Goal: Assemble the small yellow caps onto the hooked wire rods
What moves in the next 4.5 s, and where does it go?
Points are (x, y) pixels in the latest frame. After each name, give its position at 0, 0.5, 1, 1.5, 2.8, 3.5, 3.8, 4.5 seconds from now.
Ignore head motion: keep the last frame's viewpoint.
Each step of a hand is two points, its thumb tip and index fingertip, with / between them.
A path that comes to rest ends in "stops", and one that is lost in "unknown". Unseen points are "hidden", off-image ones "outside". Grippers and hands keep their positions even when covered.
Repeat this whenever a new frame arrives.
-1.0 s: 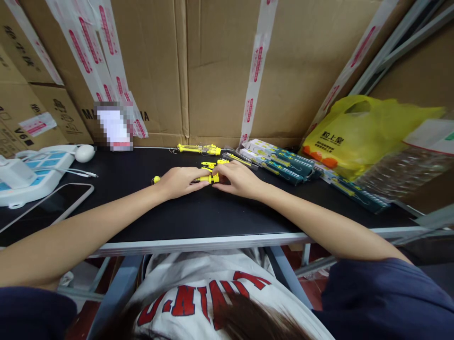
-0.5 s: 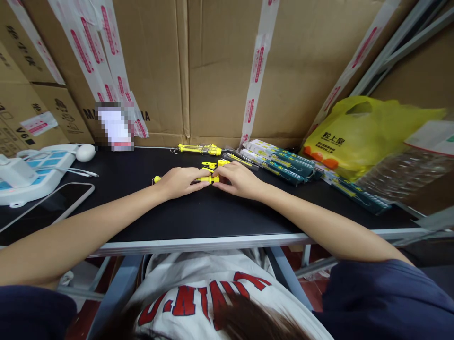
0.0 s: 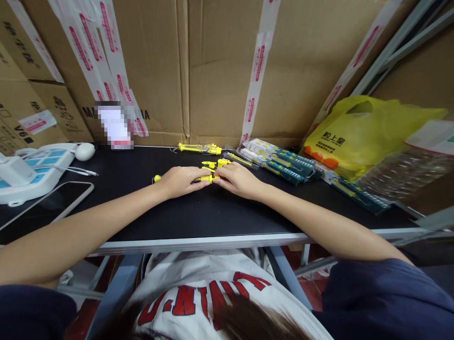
yellow plastic sleeve: (207, 178) (208, 179) (209, 177) (208, 176) (209, 178) (210, 172) stops
right hand: (212, 181)/(216, 182) (211, 185)/(214, 179) (214, 183)/(218, 179) (217, 177)/(224, 179) (213, 184)/(213, 177) (213, 176)/(221, 169) (211, 177)/(218, 170) (212, 182)/(210, 184)

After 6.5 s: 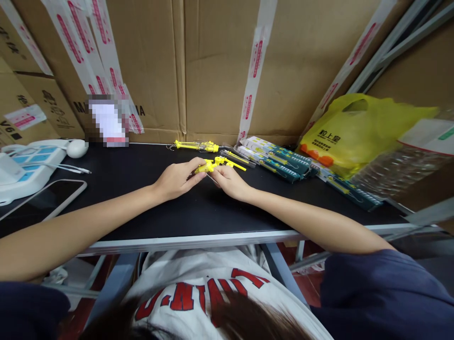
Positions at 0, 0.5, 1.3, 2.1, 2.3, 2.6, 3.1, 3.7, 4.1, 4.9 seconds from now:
yellow plastic sleeve: (206, 167) (206, 171) (205, 166) (206, 169) (205, 170) (204, 169) (207, 167) (207, 171) (208, 177) (209, 168)
left hand: (205, 173)/(204, 167) (207, 178)/(202, 172) (204, 174)/(200, 168) (201, 175)/(199, 171) (202, 175)/(199, 170) (203, 174)/(200, 170) (207, 173)/(200, 168) (205, 176)/(201, 170) (205, 183)/(202, 176) (206, 173)/(201, 168)
right hand: (205, 168)/(219, 181) (204, 171)/(217, 184) (211, 172)/(217, 176) (204, 182)/(210, 187) (205, 183)/(211, 188) (211, 174)/(217, 179) (204, 171)/(207, 171) (205, 169)/(208, 174) (207, 179)/(209, 179) (209, 167)/(210, 171)

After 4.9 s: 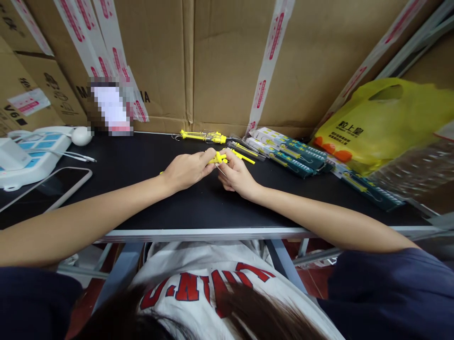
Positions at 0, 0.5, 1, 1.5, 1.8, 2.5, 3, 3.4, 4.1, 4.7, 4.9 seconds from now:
yellow plastic sleeve: (217, 159) (218, 160) (218, 159) (217, 159) (217, 160) (217, 159) (217, 157) (208, 152) (214, 167) (209, 164) (213, 164)
left hand: (214, 164)/(208, 159) (212, 165)/(208, 159) (213, 164)/(207, 160) (217, 165)/(209, 162) (217, 166)/(210, 161) (216, 165)/(209, 160) (220, 163)/(213, 157) (211, 162)/(207, 152) (209, 173)/(208, 167) (207, 169)/(208, 165) (209, 169)/(210, 163)
right hand: (218, 158)/(217, 162) (211, 160)/(216, 164) (211, 162)/(215, 166) (213, 161)/(219, 165) (215, 159)/(218, 163) (213, 156)/(215, 162) (217, 157)/(215, 160) (213, 164)/(212, 161) (232, 156)/(223, 154) (219, 168)/(216, 163) (216, 172)/(215, 160)

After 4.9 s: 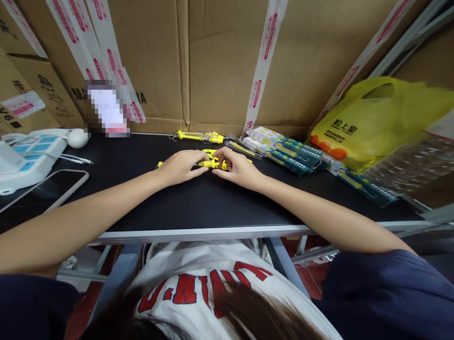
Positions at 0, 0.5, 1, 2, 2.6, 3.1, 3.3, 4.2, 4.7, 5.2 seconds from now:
yellow rod with wire hook: (193, 164) (193, 165) (191, 166) (192, 168) (192, 169) (192, 168) (192, 166) (189, 170) (187, 171) (184, 171)
left hand: (207, 170)/(207, 164) (208, 170)/(208, 166) (208, 171)/(209, 166) (208, 173)/(211, 166) (209, 174)/(212, 166) (208, 171)/(212, 163) (207, 170)/(211, 163) (207, 175)/(209, 172) (205, 174)/(207, 173) (204, 174)/(202, 175)
right hand: (214, 173)/(212, 160) (214, 171)/(215, 164) (216, 171)/(218, 163) (214, 175)/(217, 164) (212, 175)/(216, 167) (212, 175)/(216, 165) (212, 174)/(215, 164) (214, 175)/(215, 171) stops

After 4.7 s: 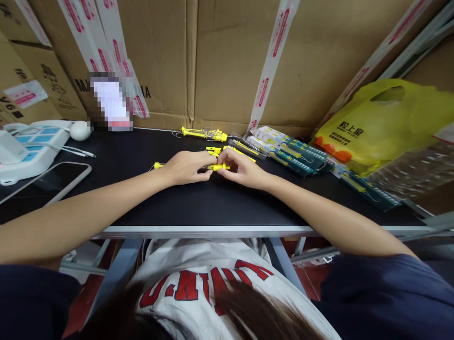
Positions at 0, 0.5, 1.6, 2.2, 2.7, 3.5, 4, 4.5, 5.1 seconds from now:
yellow rod with wire hook: (190, 167) (188, 167) (184, 165) (169, 164) stops
left hand: (209, 172)/(210, 170) (208, 171)/(206, 172) (204, 170)/(203, 173) (206, 171)/(205, 173) (212, 175)/(210, 169) (210, 160)/(209, 161) (209, 160)/(209, 159) (210, 163)/(210, 162) (211, 158)/(211, 160)
right hand: (217, 172)/(220, 167) (216, 173)/(219, 169) (218, 172)/(219, 169) (217, 171)/(218, 167) (219, 170)/(219, 166) (223, 156)/(230, 151) (219, 156)/(219, 154) (222, 153)/(217, 153) (215, 160)/(215, 159)

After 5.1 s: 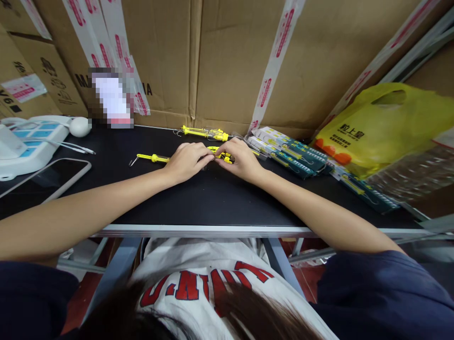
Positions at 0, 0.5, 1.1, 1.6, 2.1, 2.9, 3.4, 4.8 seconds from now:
yellow rod with wire hook: (171, 161) (170, 160) (178, 162) (194, 161) (196, 159) (206, 155) (208, 151) (193, 158)
metal coil spring: hidden (203, 167) (209, 167) (218, 160) (228, 154) (221, 145) (219, 146) (242, 145)
left hand: (212, 157)/(212, 159) (191, 168)/(197, 160) (191, 168)/(192, 166) (205, 162)/(208, 157) (204, 161)/(206, 158) (207, 164)/(207, 154) (209, 161)/(208, 156) (208, 158)/(209, 157)
right hand: (216, 160)/(216, 159) (218, 160)/(218, 158) (218, 158)/(219, 158) (219, 164)/(219, 161) (224, 158)/(224, 155) (240, 135)/(238, 137) (248, 127)/(247, 132) (243, 146)/(242, 144)

